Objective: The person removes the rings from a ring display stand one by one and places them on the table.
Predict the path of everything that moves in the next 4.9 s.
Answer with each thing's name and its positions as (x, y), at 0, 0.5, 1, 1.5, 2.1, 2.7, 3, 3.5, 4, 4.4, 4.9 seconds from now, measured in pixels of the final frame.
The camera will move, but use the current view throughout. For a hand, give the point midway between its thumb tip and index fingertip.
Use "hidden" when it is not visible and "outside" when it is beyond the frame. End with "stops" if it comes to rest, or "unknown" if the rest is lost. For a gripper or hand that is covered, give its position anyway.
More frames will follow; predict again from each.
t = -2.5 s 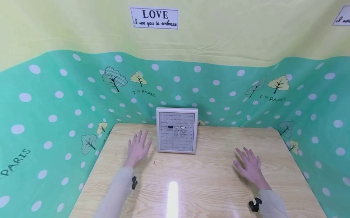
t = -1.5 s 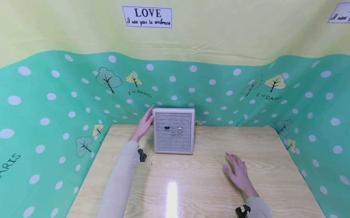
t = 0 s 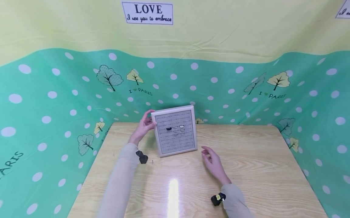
black ring: (169, 129) (169, 129) (169, 129) (169, 129) (170, 129) (170, 129) (170, 130) (170, 132) (174, 136) (181, 138) (191, 143)
right hand: (201, 151) (189, 144) (181, 138) (170, 133) (168, 130) (168, 131) (168, 132) (168, 135) (172, 138) (179, 140) (189, 146)

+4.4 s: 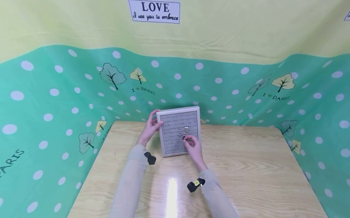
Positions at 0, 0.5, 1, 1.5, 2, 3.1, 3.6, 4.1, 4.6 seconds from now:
black ring: (184, 138) (194, 144) (205, 146) (213, 147) (216, 148) stops
right hand: (182, 141) (192, 146) (203, 149) (211, 150) (215, 151) (215, 151) (212, 150) (202, 144) (192, 139)

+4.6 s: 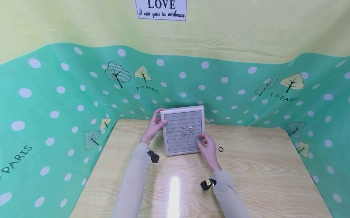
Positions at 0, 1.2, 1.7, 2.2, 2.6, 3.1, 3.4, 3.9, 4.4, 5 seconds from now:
wide silver ring: (190, 127) (190, 127) (190, 128) (191, 131) (194, 135) (201, 142) (205, 146) (211, 144) (219, 146) (226, 148)
right hand: (196, 138) (188, 128) (188, 130) (190, 133) (193, 136) (200, 144) (204, 148) (210, 147) (218, 147) (225, 150)

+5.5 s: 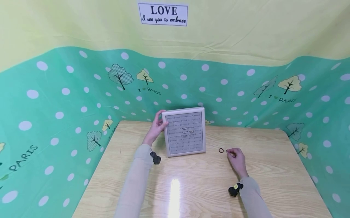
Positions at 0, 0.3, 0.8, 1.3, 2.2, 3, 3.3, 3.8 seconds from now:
right hand: (228, 154) (227, 154) (228, 154) (224, 149) (207, 144) (193, 132) (189, 131) (183, 130)

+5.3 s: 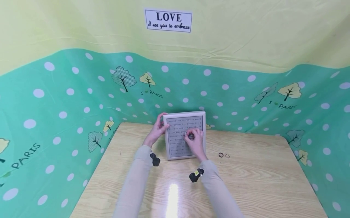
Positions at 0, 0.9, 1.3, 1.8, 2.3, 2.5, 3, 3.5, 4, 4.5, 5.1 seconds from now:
thin silver ring: (185, 134) (194, 137) (198, 140) (205, 144) (212, 147) (215, 149) (223, 152) (230, 156) stops
right hand: (184, 137) (193, 139) (197, 141) (204, 144) (212, 148) (215, 149) (224, 153) (230, 157) (231, 159) (231, 160) (233, 157)

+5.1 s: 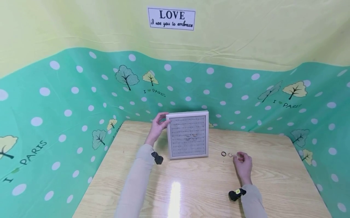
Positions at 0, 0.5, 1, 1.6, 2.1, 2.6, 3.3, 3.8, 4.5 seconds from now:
thin metal ring: (195, 135) (195, 135) (195, 135) (195, 135) (195, 135) (195, 135) (195, 136) (196, 138) (203, 140)
right hand: (236, 156) (231, 152) (214, 147) (199, 139) (194, 136) (193, 136) (193, 138) (195, 139) (202, 142)

